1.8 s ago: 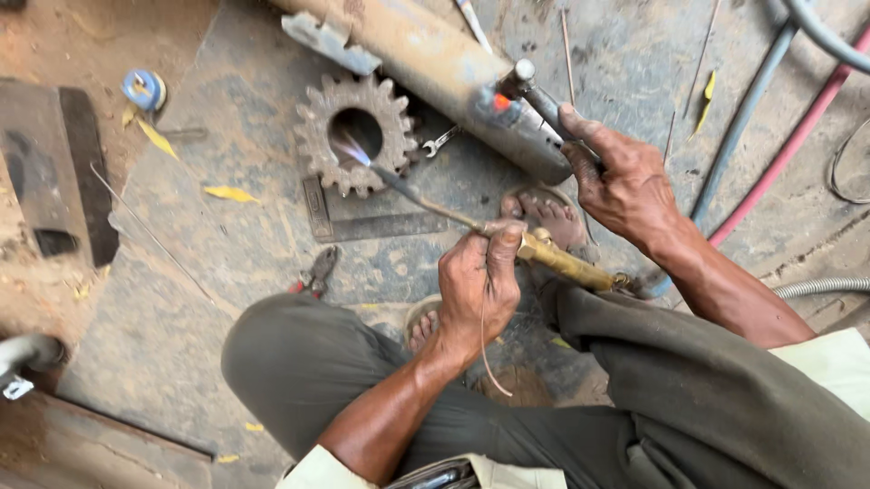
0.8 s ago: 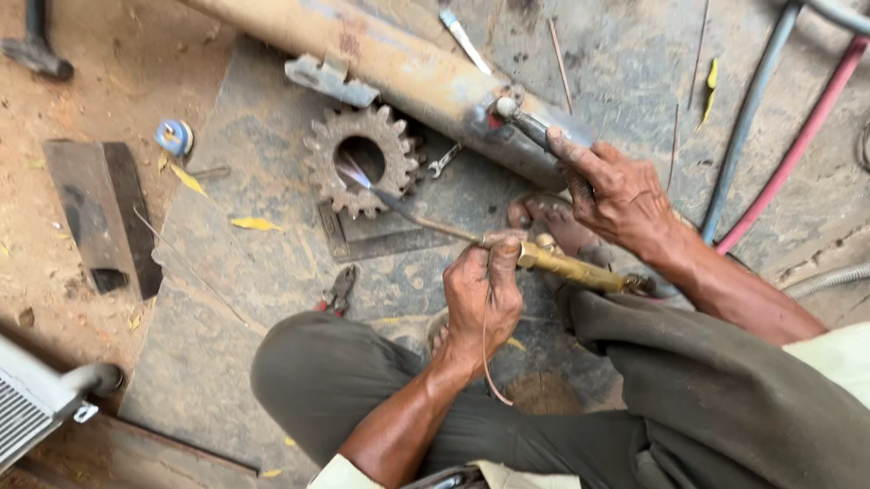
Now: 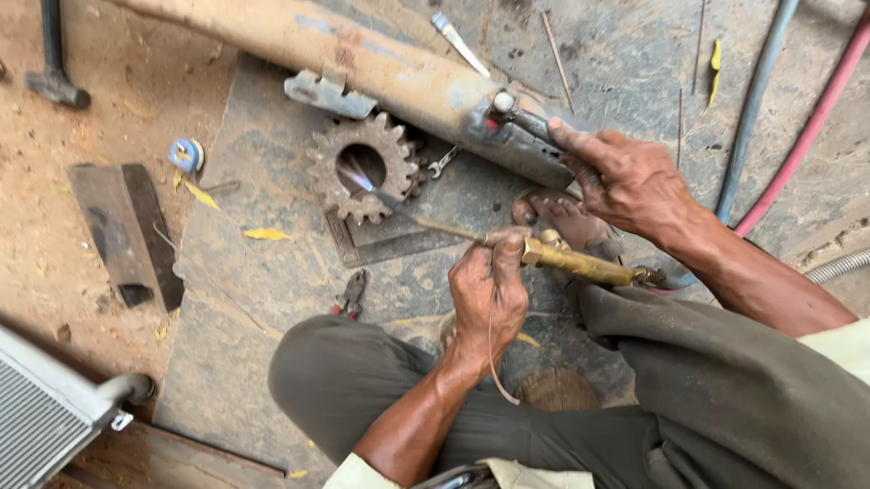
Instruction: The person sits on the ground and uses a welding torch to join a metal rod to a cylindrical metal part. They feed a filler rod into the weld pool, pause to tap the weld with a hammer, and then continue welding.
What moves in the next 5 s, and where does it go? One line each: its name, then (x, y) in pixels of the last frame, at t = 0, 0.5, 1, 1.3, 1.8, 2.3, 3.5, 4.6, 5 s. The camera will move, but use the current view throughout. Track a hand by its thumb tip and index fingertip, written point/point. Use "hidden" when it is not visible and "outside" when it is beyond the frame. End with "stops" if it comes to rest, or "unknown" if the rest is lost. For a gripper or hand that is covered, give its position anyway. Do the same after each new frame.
brass gas welding torch: (529, 251) (535, 252) (574, 244) (615, 233) (542, 346) (512, 329) (505, 323) (536, 295) (539, 291)
thin copper-coloured filler rod: (491, 318) (495, 326) (555, 315) (599, 306) (522, 427) (510, 402) (478, 380) (495, 362) (499, 354)
ball-peen hammer with grey handle: (560, 140) (766, 106) (772, 66) stops
rusty exhaust muffler pipe: (387, 71) (387, 71) (387, 71) (387, 71) (387, 71) (507, 71) (448, 32) stops
small square sheet-metal patch: hidden hidden hidden hidden hidden hidden (480, 108) (632, 124) (698, 108)
left hand: (514, 238)/(521, 231) (517, 250)/(520, 253) (574, 263)/(568, 253) (613, 232)/(608, 220) (528, 348)/(530, 323) (509, 334)/(513, 312) (492, 325)/(500, 303) (522, 298)/(524, 277) (525, 293)/(527, 271)
right hand: (593, 146)/(571, 114) (737, 107)/(724, 58) (660, 264)/(634, 222) (668, 231)/(646, 189) (628, 167)/(622, 168) (641, 113)/(622, 135) (484, 127)/(462, 101) (662, 126)/(657, 124) (715, 112)/(723, 106)

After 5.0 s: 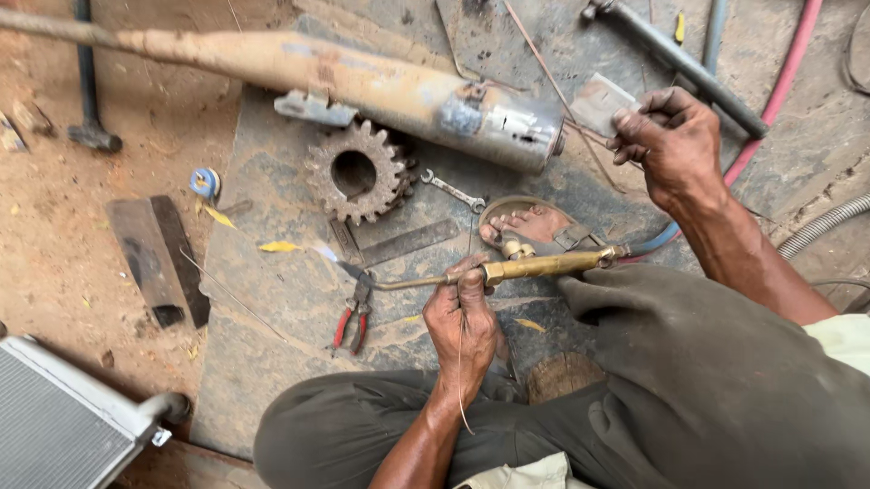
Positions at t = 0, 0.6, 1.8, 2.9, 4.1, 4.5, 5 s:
brass gas welding torch: (491, 273) (489, 266) (489, 264) (490, 264) (808, 160) (779, 150) (756, 170)
thin copper-coloured filler rod: (461, 330) (461, 330) (458, 328) (458, 324) (420, 216) (524, 96) (521, 103)
small square sheet-metal patch: (604, 107) (537, 131) (541, 115) stops
left hand: (475, 275)/(482, 259) (475, 264)/(484, 253) (473, 266)/(484, 252) (474, 266)/(483, 253) (480, 202)/(470, 189) (550, 89)/(551, 74) (543, 104)/(557, 88)
right hand: (621, 109)/(627, 103) (557, 141)/(565, 124) (530, 162)/(549, 100) (526, 165)/(543, 105) (803, 234)/(818, 197) (777, 194)/(789, 183) (750, 205)/(765, 183)

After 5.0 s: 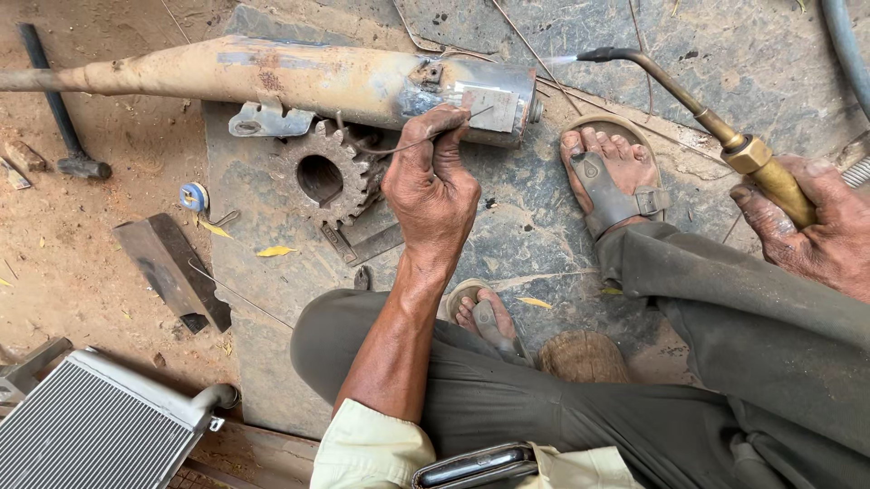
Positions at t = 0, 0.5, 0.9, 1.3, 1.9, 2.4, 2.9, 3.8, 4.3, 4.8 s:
brass gas welding torch: (745, 153) (713, 161) (681, 155) (683, 156) (686, 152) stops
thin copper-coloured filler rod: (424, 139) (439, 143) (447, 146) (452, 139) (456, 135) (458, 135) (460, 133) stops
left hand: (454, 131)/(460, 117) (451, 146)/(463, 120) (453, 160)/(463, 129) (456, 159)/(462, 128) (458, 157)/(464, 126) (463, 151)/(465, 123) (465, 145)/(467, 116) (468, 150)/(468, 132) (466, 153)/(467, 126) (470, 149)/(472, 131)
right hand: (738, 196)/(756, 168) (722, 212)/(719, 184) (714, 220)/(749, 195) (713, 207)/(750, 192) (707, 208)/(727, 175) (704, 203)/(727, 171) (707, 198)/(728, 167) (707, 196)/(723, 167) stops

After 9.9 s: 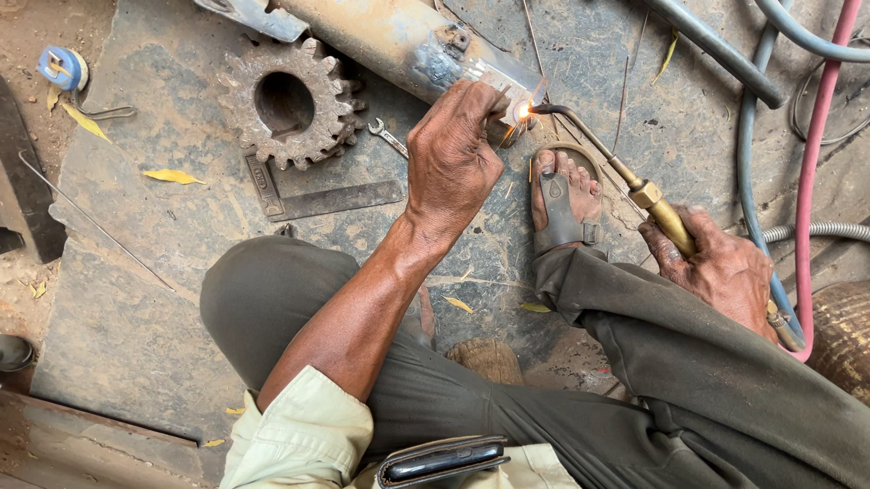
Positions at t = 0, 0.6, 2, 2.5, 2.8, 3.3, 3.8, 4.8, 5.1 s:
brass gas welding torch: (646, 194) (646, 195) (645, 196) (730, 142) (688, 76) (636, 92) (626, 94) stops
thin copper-coloured filler rod: (488, 103) hidden (485, 101) (454, 103) (377, 178) (406, 155) (385, 158) (366, 156) (366, 155)
left hand: (486, 123)/(499, 98) (476, 123)/(499, 98) (480, 123)/(499, 99) (462, 105)/(466, 92) (408, 160)/(407, 156) (432, 139)/(426, 137) (409, 128)/(403, 128) (395, 127)/(387, 131) (397, 125)/(387, 129)
right hand: (650, 236)/(669, 217) (651, 239)/(668, 216) (651, 239)/(670, 218) (709, 208)/(747, 200) (723, 167)/(760, 130) (659, 161)/(696, 115) (655, 161)/(690, 123) (658, 156)/(693, 120) (659, 158)/(697, 116)

